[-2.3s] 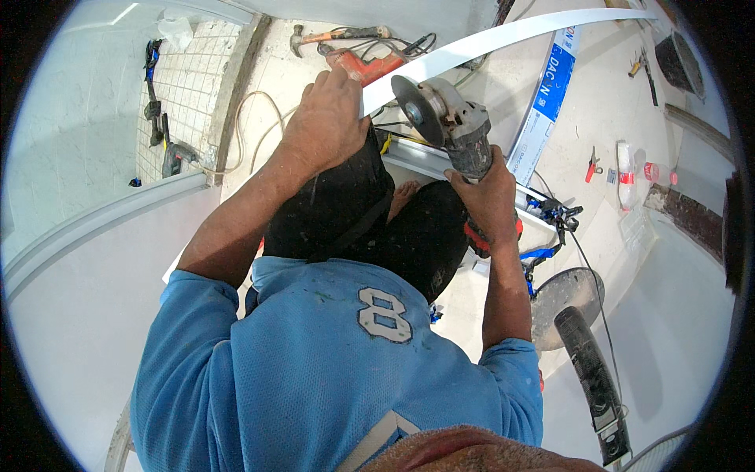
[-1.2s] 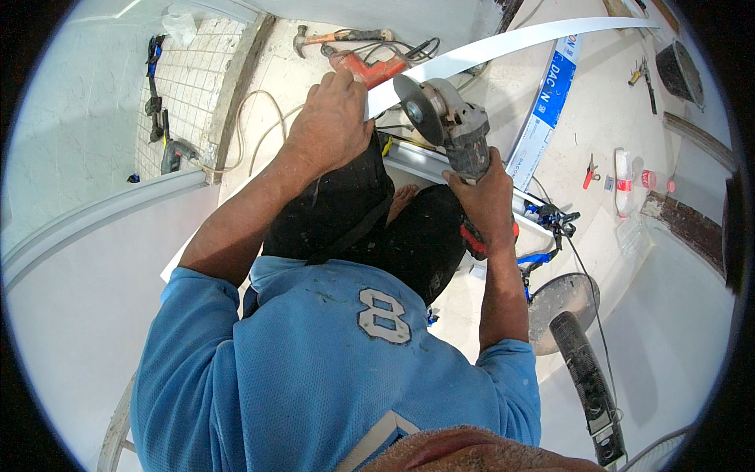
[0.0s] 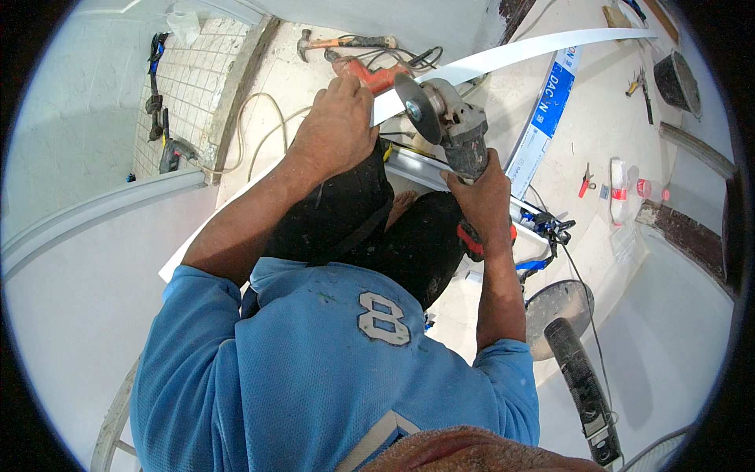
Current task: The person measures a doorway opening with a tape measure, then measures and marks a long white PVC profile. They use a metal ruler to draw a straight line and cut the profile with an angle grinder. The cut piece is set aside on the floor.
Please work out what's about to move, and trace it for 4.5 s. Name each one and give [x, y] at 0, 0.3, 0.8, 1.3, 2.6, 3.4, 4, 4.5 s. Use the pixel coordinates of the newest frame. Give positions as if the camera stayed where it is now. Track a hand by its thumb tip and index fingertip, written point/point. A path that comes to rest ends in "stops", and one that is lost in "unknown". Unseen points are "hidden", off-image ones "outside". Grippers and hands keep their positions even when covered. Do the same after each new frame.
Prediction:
cordless angle grinder: [462, 142] [463, 141] [477, 147] [469, 145] [470, 141] [472, 143] [472, 145] [472, 150]
long white PVC profile with blue film: [478, 64] [479, 64] [486, 57] [483, 58] [481, 60] [483, 61] [485, 61] [546, 60]
left hand: [368, 126]/[360, 101] [368, 126]/[361, 103] [376, 114]/[364, 96] [376, 114]/[363, 104] [379, 116]/[367, 104] [381, 118]/[367, 109] stops

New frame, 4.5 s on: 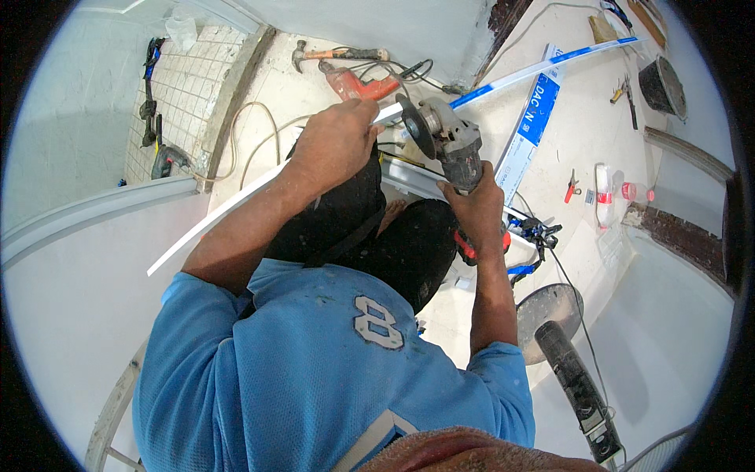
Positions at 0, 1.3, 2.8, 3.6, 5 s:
cordless angle grinder: [460, 156] [434, 356] [428, 348] [459, 382] hidden
short white PVC profile piece: [254, 188] [330, 41] [310, 192] hidden hidden
left hand: [377, 130]/[363, 120] [345, 68]/[330, 53] [363, 151]/[376, 127] [405, 287]/[425, 252] unknown
right hand: [442, 183]/[471, 168] [434, 335]/[432, 335] [434, 343]/[429, 341] [377, 311]/[415, 303] [672, 187]/[669, 195]

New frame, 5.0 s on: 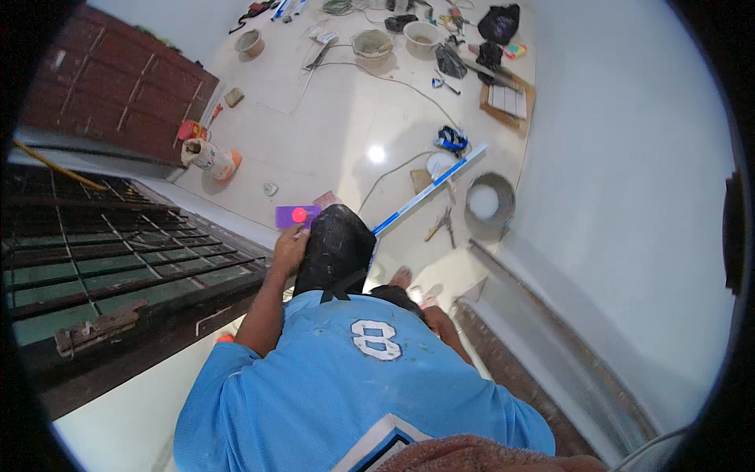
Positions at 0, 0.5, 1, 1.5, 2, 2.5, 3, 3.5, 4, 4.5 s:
dark red wallet-style case: hidden hidden hidden hidden [251, 6] [251, 6] [251, 6] [249, 8] outside [282, 3]
left hand: [308, 232]/[305, 227] [317, 185]/[318, 189] [277, 109]/[282, 114] [289, 113]/[289, 121] [272, 97]/[272, 102] [243, 34]/[244, 43] [231, 30]/[236, 32] [230, 36]/[234, 37] [226, 35]/[230, 37] [225, 41]/[228, 43]
right hand: [416, 316]/[416, 319] [441, 237]/[447, 239] [413, 108]/[416, 114] [404, 64]/[404, 65] [367, 34]/[371, 35] [309, 15]/[318, 12] [256, 17]/[261, 11] [256, 15]/[262, 9] [280, 10]/[286, 10] [285, 14]/[293, 13]

